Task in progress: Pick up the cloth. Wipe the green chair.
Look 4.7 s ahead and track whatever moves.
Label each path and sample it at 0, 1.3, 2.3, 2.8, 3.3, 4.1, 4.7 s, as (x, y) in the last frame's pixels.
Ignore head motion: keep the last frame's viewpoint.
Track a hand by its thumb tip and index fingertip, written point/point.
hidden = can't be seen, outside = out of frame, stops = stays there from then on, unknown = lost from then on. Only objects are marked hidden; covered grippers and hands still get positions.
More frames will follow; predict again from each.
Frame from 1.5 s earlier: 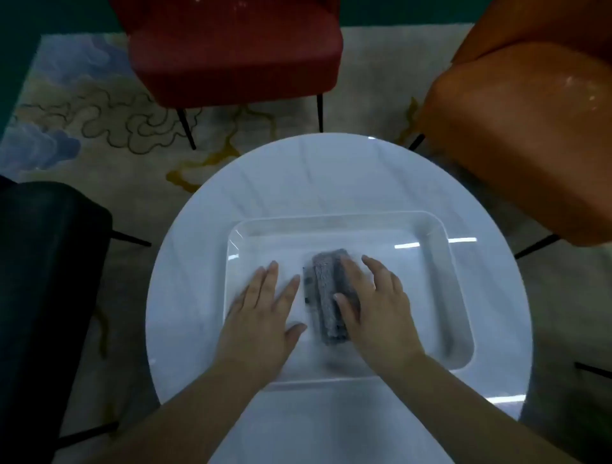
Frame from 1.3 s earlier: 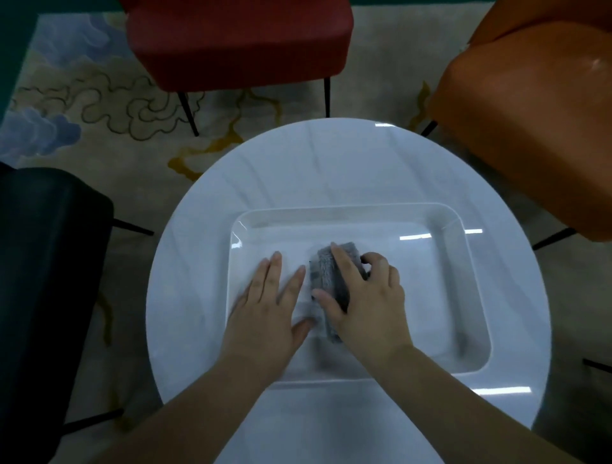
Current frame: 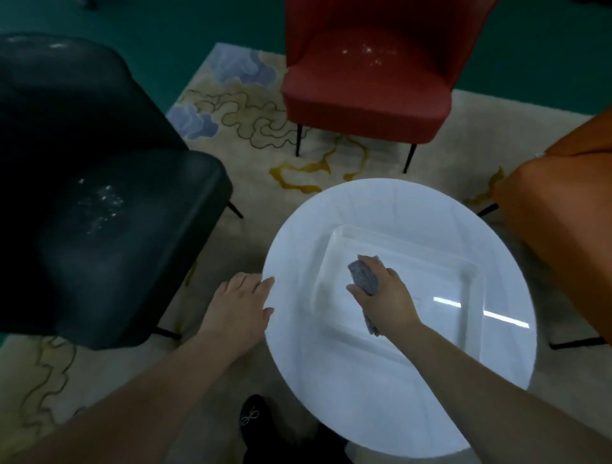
gray cloth: (364, 281) (96, 206) (98, 230) (100, 218) (96, 224) (106, 203) (131, 174)
left hand: (274, 302)/(271, 270) (36, 270)/(19, 254) (89, 258)/(71, 253) (89, 238)/(66, 233) (98, 239)/(70, 231) (96, 236)/(68, 228) (102, 234)/(73, 232)
right hand: (349, 283)/(358, 254) (83, 211)/(84, 192) (105, 235)/(91, 222) (104, 226)/(93, 214) (103, 228)/(89, 218) (113, 207)/(102, 195) (132, 176)/(133, 165)

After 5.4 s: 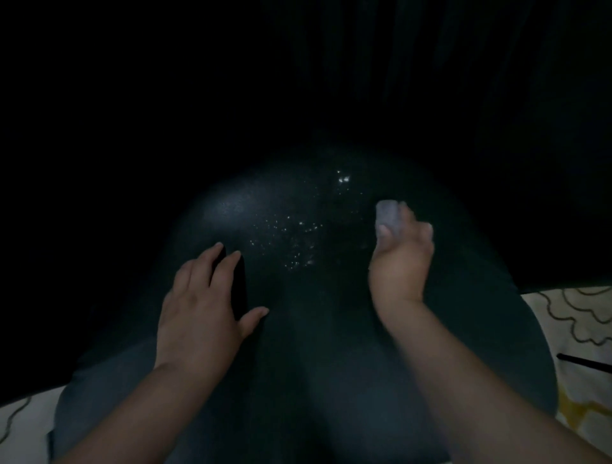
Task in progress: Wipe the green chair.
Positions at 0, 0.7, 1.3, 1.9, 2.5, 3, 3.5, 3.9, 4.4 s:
gray cloth: (387, 218) (369, 174) (343, 159) (254, 201) (270, 213) (232, 243) (330, 238) (331, 262) (338, 222)
left hand: (261, 317)/(230, 260) (261, 293)/(219, 232) (262, 285)/(211, 221) (252, 291)/(205, 224) (244, 297)/(198, 221) (240, 317)/(190, 236) (242, 320)/(192, 245) (242, 320)/(193, 247) (237, 321)/(193, 248)
right hand: (391, 226)/(389, 216) (366, 185)/(378, 154) (350, 162)/(353, 142) (259, 214)/(254, 190) (265, 223)/(268, 197) (238, 259)/(234, 234) (337, 246)/(335, 218) (332, 270)/(329, 266) (341, 232)/(339, 204)

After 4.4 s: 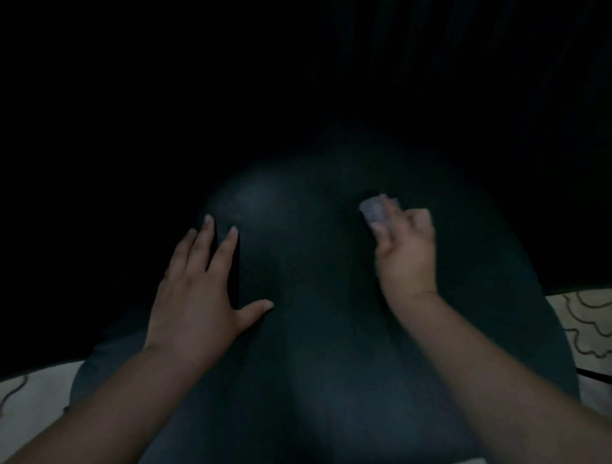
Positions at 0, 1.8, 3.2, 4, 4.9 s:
gray cloth: (375, 212) hidden (274, 236) hidden hidden
left hand: (272, 304)/(230, 227) (166, 389)/(134, 356) (118, 335)/(118, 275) unknown
right hand: (378, 222)/(377, 194) (125, 280)/(116, 266) (259, 244)/(263, 202) unknown

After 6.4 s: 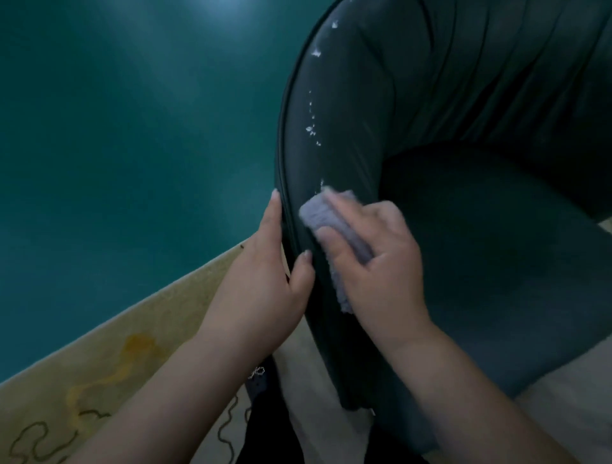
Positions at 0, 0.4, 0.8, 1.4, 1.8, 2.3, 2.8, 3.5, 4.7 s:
gray cloth: (335, 228) (313, 198) (309, 173) (365, 169) (348, 130) (341, 100) (306, 77) (334, 32) outside
left hand: (311, 257)/(287, 187) (314, 258)/(274, 173) (301, 211)/(267, 137) (302, 181)/(277, 115) (306, 162)/(281, 97) (301, 131)/(281, 56) (305, 132)/(296, 59) (313, 89)/(310, 26) (350, 38)/outside
right hand: (328, 230)/(331, 192) (306, 199)/(312, 160) (303, 172)/(307, 136) (364, 165)/(373, 139) (345, 124)/(353, 98) (331, 95)/(347, 67) (293, 83)/(303, 44) (322, 39)/(331, 7) outside

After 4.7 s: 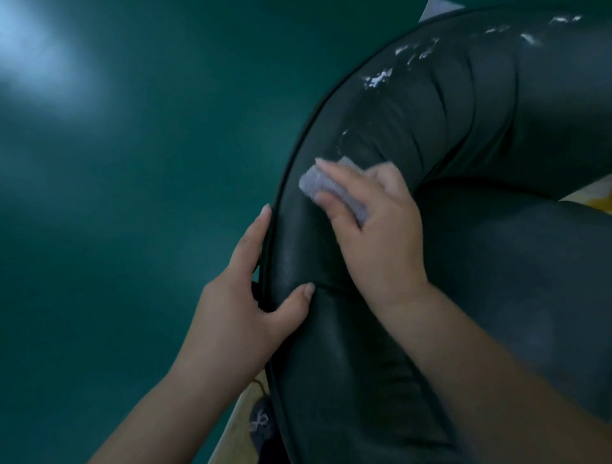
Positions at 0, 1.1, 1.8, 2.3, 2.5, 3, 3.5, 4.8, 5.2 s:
gray cloth: (333, 189) (384, 168) (421, 183) (416, 192) (420, 168) (419, 119) (398, 70) (445, 65) (441, 53)
left hand: (315, 300)/(276, 205) (296, 169)/(307, 117) (310, 149)/(324, 101) (307, 147)/(332, 99) (311, 138)/(338, 94) (325, 115)/(359, 70) (341, 94)/(387, 24) (371, 65)/(424, 2) (370, 59)/(428, 0)
right hand: (322, 194)/(325, 159) (382, 155)/(399, 131) (408, 175)/(418, 167) (402, 188)/(410, 168) (420, 154)/(434, 137) (417, 112)/(437, 86) (394, 60)/(423, 41) (451, 51)/(477, 44) (441, 44)/(465, 34)

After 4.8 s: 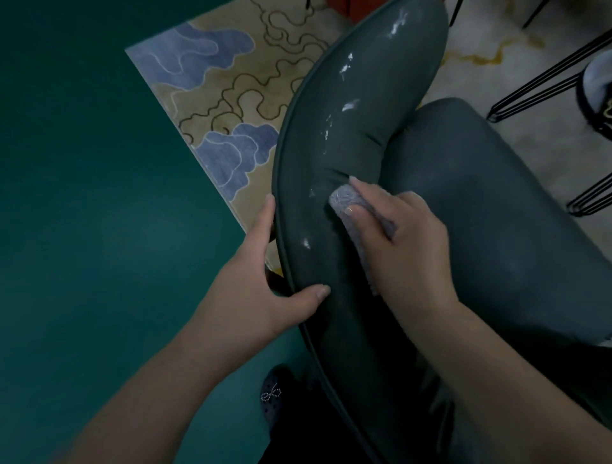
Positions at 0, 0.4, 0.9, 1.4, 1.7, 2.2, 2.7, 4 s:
gray cloth: (356, 212) (346, 212) (324, 185) (333, 163) (397, 204) (386, 183) (355, 103) (349, 53)
left hand: (330, 302)/(279, 186) (325, 301)/(275, 178) (327, 284)/(279, 172) (336, 252)/(288, 144) (331, 234)/(282, 133) (320, 191)/(293, 96) (305, 152)/(312, 65) (335, 109)/(346, 47)
right hand: (352, 203)/(356, 172) (340, 207)/(340, 176) (311, 180)/(314, 151) (329, 160)/(335, 132) (389, 199)/(394, 179) (389, 167)/(399, 148) (346, 93)/(361, 74) (335, 46)/(347, 24)

